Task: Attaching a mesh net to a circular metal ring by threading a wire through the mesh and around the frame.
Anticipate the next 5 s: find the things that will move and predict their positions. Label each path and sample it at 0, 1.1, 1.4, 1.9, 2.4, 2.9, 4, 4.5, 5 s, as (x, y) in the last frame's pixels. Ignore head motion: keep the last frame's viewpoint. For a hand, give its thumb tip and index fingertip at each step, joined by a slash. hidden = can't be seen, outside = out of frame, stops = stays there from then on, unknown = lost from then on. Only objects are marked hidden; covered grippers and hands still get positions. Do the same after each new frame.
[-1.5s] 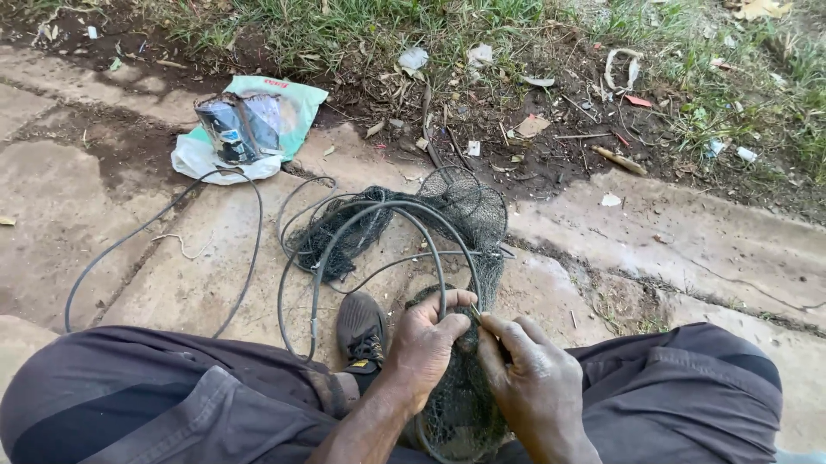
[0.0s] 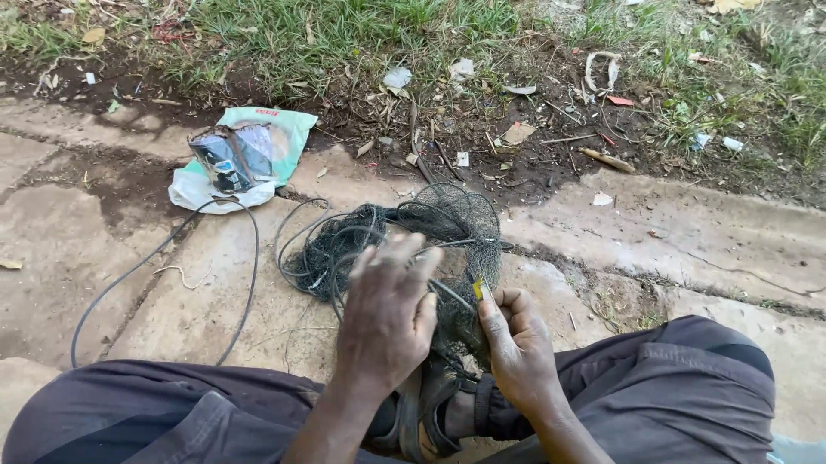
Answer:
dark green mesh net: (458, 277) (445, 240) (438, 241) (442, 249) (448, 249) (447, 251) (453, 253) (464, 264) (466, 261)
coiled gray wire ring: (432, 309) (429, 310) (425, 320) (431, 331) (439, 332) (437, 334) (447, 336) (461, 350) (459, 347)
small razor blade: (478, 291) (467, 277) (442, 299) (448, 297) (441, 305) (441, 310) (460, 300) (497, 281) (470, 324)
left hand: (433, 292)/(434, 246) (390, 285)/(393, 275) (371, 291)/(394, 281) (403, 302)/(410, 291) (412, 308)/(425, 313) (413, 310)/(428, 314) (431, 321)/(435, 328) stops
right hand: (486, 307)/(484, 307) (465, 304)/(464, 299) (441, 321)/(444, 318) (444, 318)/(445, 308) (440, 329)/(443, 314) (437, 332)/(444, 320) (459, 321)/(460, 309) (500, 298)/(502, 286) (479, 339)/(473, 319)

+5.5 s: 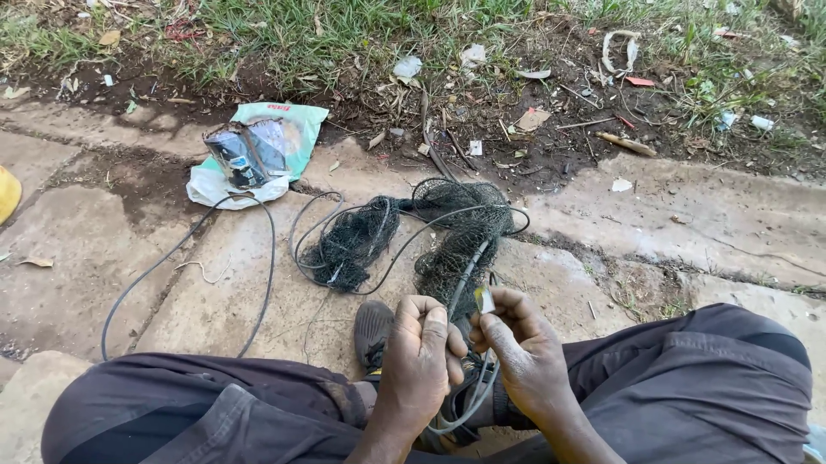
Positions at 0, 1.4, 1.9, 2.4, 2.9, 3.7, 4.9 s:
dark green mesh net: (460, 251) (464, 255) (459, 268) (457, 261) (475, 260) (475, 266) (478, 253)
coiled gray wire ring: (465, 338) (464, 358) (437, 346) (444, 345) (454, 350) (455, 358) (469, 350)
small razor blade: (484, 300) (473, 336) (483, 335) (484, 322) (485, 317) (500, 314) (466, 300)
left hand: (439, 314)/(446, 314) (466, 321)/(451, 336) (403, 308)/(409, 284) (408, 309)/(417, 309) (437, 324)/(438, 303) (444, 319)/(445, 316) (457, 316)/(457, 310)
right hand: (488, 322)/(485, 292) (445, 341)/(448, 340) (455, 348)/(465, 355) (454, 336)/(456, 305) (454, 326)/(455, 318) (480, 334)/(477, 308) (467, 325)/(468, 303)

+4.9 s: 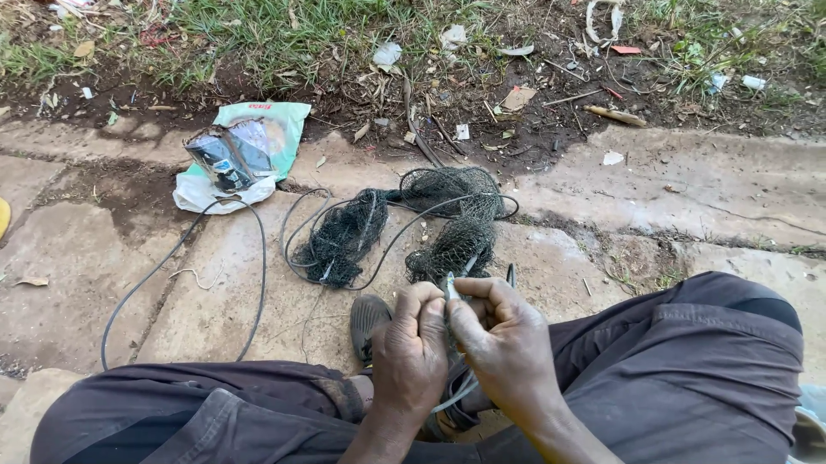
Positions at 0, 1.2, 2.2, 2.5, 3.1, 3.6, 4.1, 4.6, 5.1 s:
dark green mesh net: (458, 238) (448, 233) (453, 230) (443, 237) (452, 257) (445, 273) (438, 268) (427, 260) (444, 265)
coiled gray wire ring: (454, 338) (440, 324) (449, 328) (444, 329) (447, 346) (476, 325) (475, 293) (456, 252) (454, 238)
small razor blade: (450, 287) (437, 306) (433, 287) (459, 293) (514, 309) (564, 324) (582, 298) (471, 320) (515, 230)
left hand: (440, 304)/(440, 298) (394, 290)/(403, 282) (420, 307)/(418, 296) (409, 301)/(416, 299) (430, 308)/(435, 311) (404, 283)/(402, 277) (386, 276)/(394, 280) (379, 274)/(385, 277) (421, 305)/(397, 305)
right hand: (452, 313)/(453, 290) (450, 325)/(439, 311) (445, 310)/(440, 282) (472, 319)/(461, 290) (444, 335)/(450, 346) (530, 320)/(520, 335) (545, 273)/(548, 283) (454, 317)/(464, 306) (488, 223)/(511, 176)

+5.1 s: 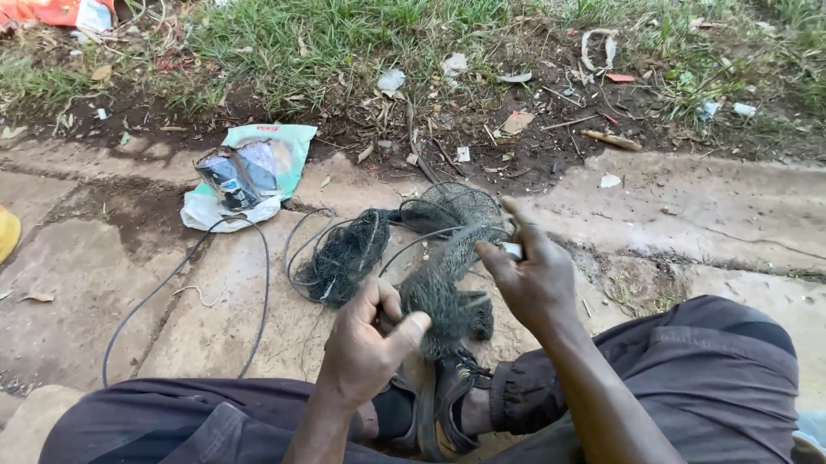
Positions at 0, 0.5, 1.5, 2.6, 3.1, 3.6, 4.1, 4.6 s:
dark green mesh net: (441, 284) (439, 293) (443, 311) (427, 324) (431, 302) (433, 304) (430, 310) (422, 303)
coiled gray wire ring: (452, 258) (490, 276) (505, 275) (418, 218) (467, 234) (472, 243) (460, 250) (448, 243)
small razor blade: (511, 250) (597, 283) (586, 342) (527, 266) (457, 236) (442, 252) (425, 259) (417, 252)
left hand: (419, 323)/(395, 322) (402, 306)/(404, 300) (416, 284)/(432, 293) (413, 253)/(423, 243) (415, 260)/(412, 249) (414, 266)/(424, 265) (415, 273)/(422, 270) (408, 272)/(417, 266)
right hand: (484, 244)/(507, 199) (550, 269)/(581, 241) (569, 328)/(545, 373) (529, 298)/(519, 273) (454, 262)/(457, 243) (442, 273)/(454, 261) (428, 283)/(433, 273) (418, 274)/(427, 260)

